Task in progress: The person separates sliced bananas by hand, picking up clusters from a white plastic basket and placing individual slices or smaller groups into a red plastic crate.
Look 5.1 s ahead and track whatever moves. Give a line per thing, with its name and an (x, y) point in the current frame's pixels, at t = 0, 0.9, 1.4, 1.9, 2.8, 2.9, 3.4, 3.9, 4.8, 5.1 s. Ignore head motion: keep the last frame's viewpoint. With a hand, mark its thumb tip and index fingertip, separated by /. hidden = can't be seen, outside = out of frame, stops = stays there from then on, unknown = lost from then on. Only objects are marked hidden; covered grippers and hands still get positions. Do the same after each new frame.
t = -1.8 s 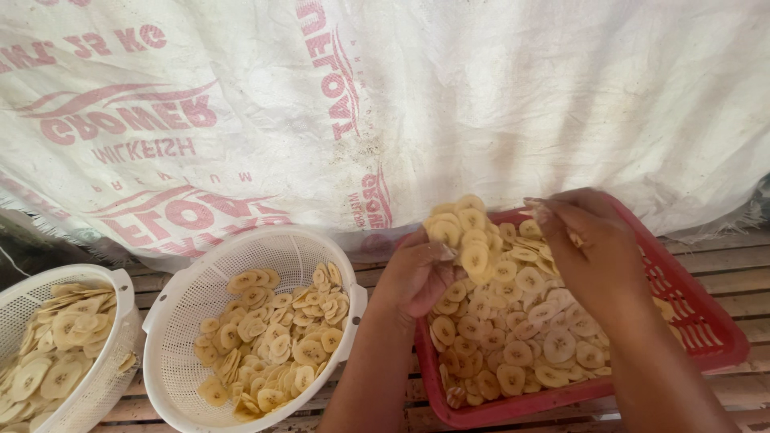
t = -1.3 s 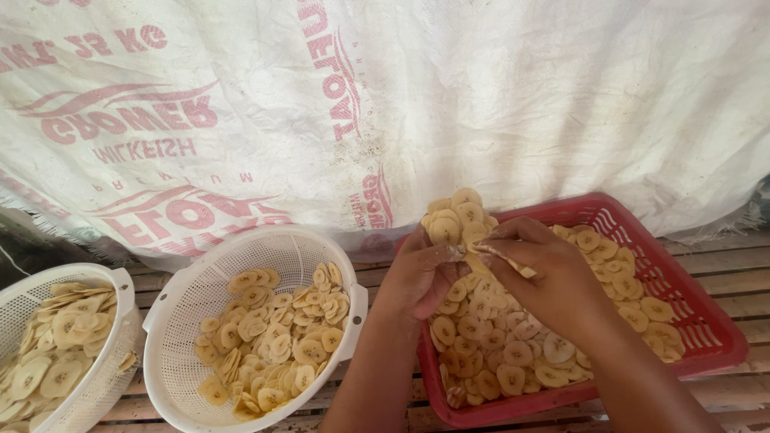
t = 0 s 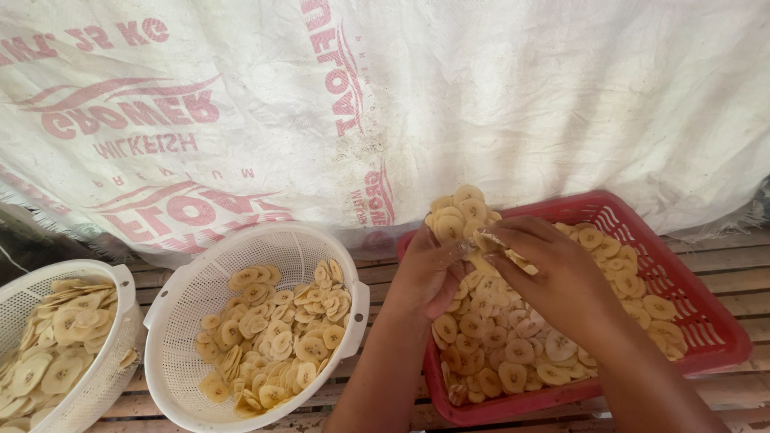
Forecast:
cluster of banana slices: (462, 219) (460, 218) (465, 222) (464, 222) (451, 228) (440, 226) (472, 226) (470, 226) (465, 219) (476, 223)
left hand: (471, 237)/(469, 207) (468, 233)/(463, 199) (474, 241)/(468, 205) (472, 242)/(469, 209) (451, 241)/(441, 210) (444, 237)/(429, 207) (487, 237)/(474, 207) (476, 235)/(470, 206) (482, 249)/(468, 202) (493, 251)/(477, 207)
right hand: (493, 259)/(489, 232) (495, 258)/(494, 235) (500, 253)/(499, 234) (498, 258)/(498, 242) (490, 248)/(487, 225) (500, 242)/(494, 230) (514, 235)/(506, 216) (517, 239)/(513, 226) (504, 257)/(498, 226) (511, 248)/(507, 227)

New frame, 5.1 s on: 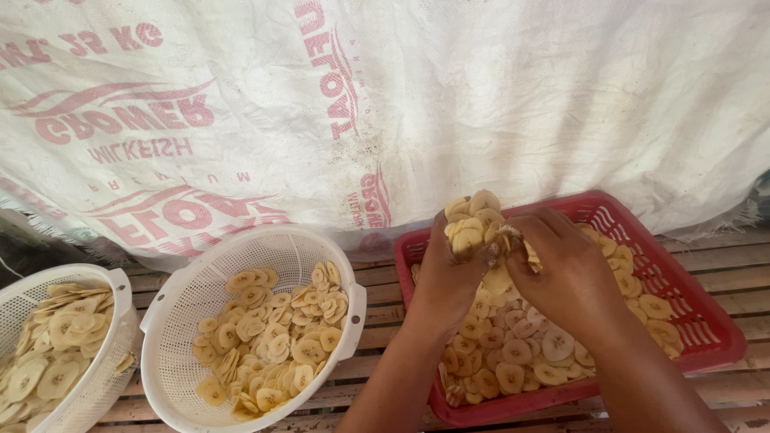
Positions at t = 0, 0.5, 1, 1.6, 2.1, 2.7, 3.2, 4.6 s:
cluster of banana slices: (474, 223) (467, 227) (471, 230) (452, 217) (487, 232) (477, 229) (486, 233) (466, 228)
left hand: (492, 250)/(475, 206) (472, 242)/(459, 197) (469, 249)/(465, 199) (444, 233)/(451, 203) (465, 224)/(484, 214) (485, 244)/(471, 205) (492, 255)/(478, 214) (470, 247)/(469, 209)
right hand: (509, 247)/(506, 227) (540, 220)/(542, 206) (535, 225)/(537, 215) (473, 277)/(468, 237) (515, 236)/(509, 218) (543, 213)/(544, 194) (554, 211)/(544, 193) (497, 262)/(485, 231)

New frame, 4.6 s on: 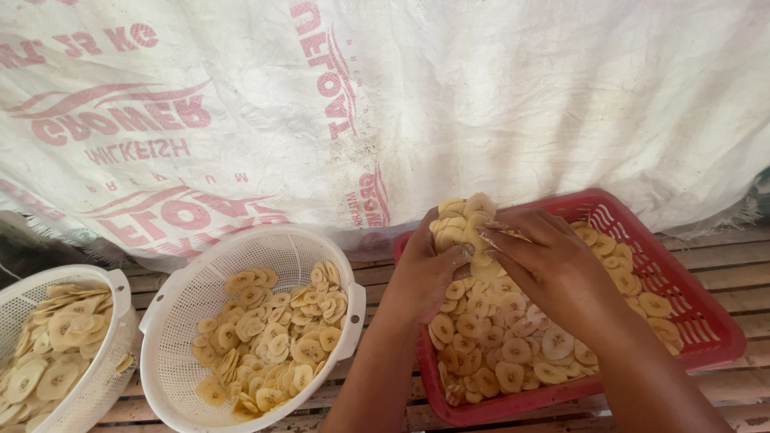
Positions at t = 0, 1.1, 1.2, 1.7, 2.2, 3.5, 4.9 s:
left hand: (468, 245)/(468, 207) (471, 249)/(471, 211) (470, 246)/(472, 211) (463, 240)/(475, 211) (455, 234)/(478, 209) (440, 222)/(469, 199) (451, 224)/(479, 208)
right hand: (495, 260)/(483, 230) (484, 260)/(480, 224) (487, 259)/(479, 223) (562, 214)/(554, 194) (545, 217)/(545, 196) (518, 230)/(523, 217) (501, 269)/(485, 241)

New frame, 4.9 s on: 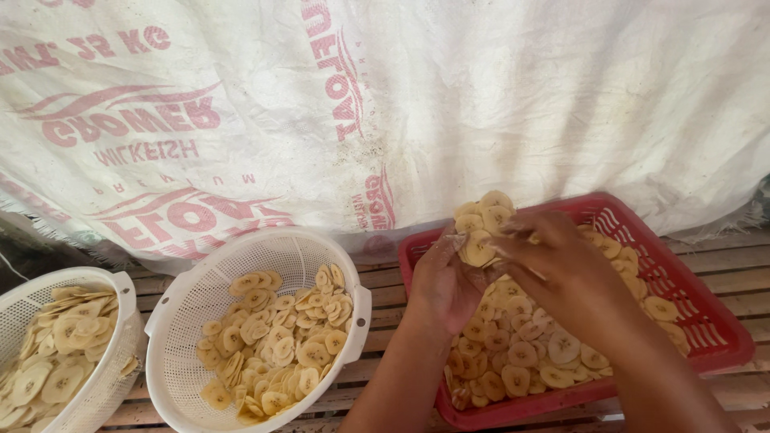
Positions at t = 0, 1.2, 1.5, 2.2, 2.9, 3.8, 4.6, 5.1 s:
cluster of banana slices: (484, 225) (493, 231) (492, 231) (492, 232) (488, 233) (499, 243) (507, 249) (503, 248)
left hand: (456, 227)/(484, 212) (468, 229)/(495, 218) (471, 230)/(484, 204) (497, 241)/(493, 217) (497, 245)/(500, 218) (490, 240)/(495, 220) (501, 249)/(504, 220) (495, 243)/(505, 222)
right hand: (506, 272)/(491, 244) (515, 240)/(511, 226) (567, 203)/(579, 191) (515, 251)/(515, 224) (515, 260)/(515, 228) (585, 207)/(585, 193) (537, 229)/(535, 206) (570, 212)/(566, 197)

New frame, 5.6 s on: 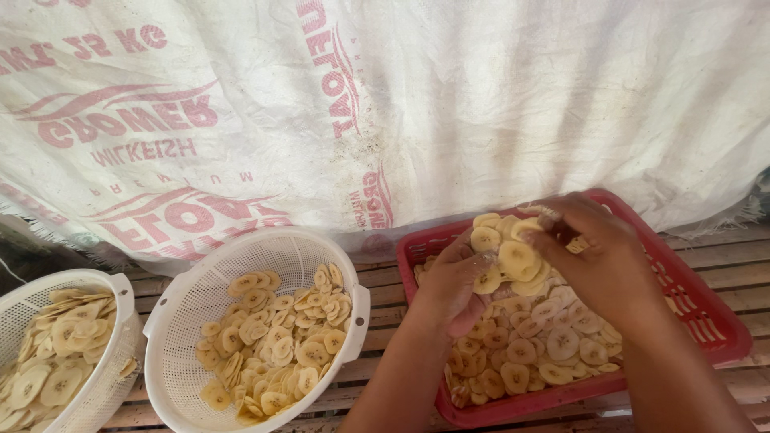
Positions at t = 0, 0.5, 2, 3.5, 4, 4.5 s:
cluster of banana slices: (507, 250) (493, 241) (478, 220) (485, 220) (478, 213) (476, 216)
left hand: (494, 247)/(503, 224) (486, 241)/(492, 220) (465, 232)/(469, 191) (475, 250)/(469, 189) (465, 238)/(461, 186) (443, 224)/(456, 188)
right hand: (528, 238)/(527, 209) (525, 258)/(524, 215) (561, 221)/(558, 197) (571, 211)/(571, 207) (496, 265)/(491, 245) (527, 237)/(527, 226)

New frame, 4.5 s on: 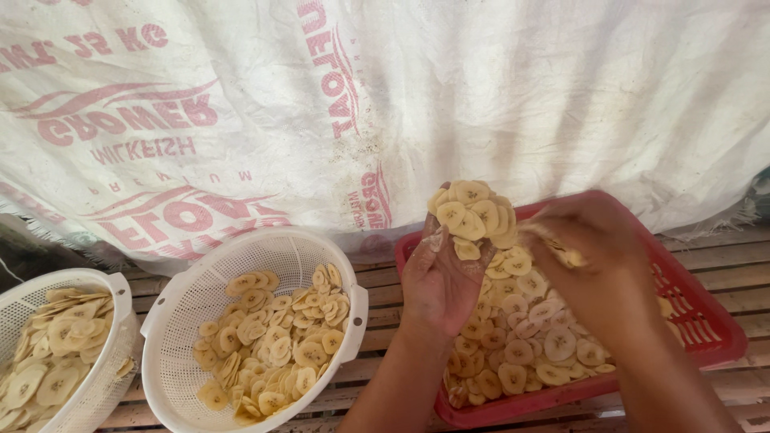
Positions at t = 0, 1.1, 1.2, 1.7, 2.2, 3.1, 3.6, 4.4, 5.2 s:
cluster of banana slices: (473, 215) (476, 216) (479, 218) (482, 216) (497, 229) (501, 229) (511, 236) (482, 217) (418, 226)
left hand: (441, 224)/(453, 187) (447, 227)/(455, 188) (445, 230)/(457, 188) (450, 232)/(464, 188) (487, 241)/(491, 207) (489, 254)/(496, 205) (488, 246)/(494, 202) (457, 224)/(473, 194) (398, 235)/(404, 201)
right hand: (524, 236)/(524, 225) (573, 219)/(571, 199) (544, 228)/(532, 211) (531, 236)/(525, 215) (518, 245)/(523, 217) (517, 248)/(522, 216) (576, 210)/(574, 197) (493, 254)/(501, 219) (526, 236)/(528, 231)

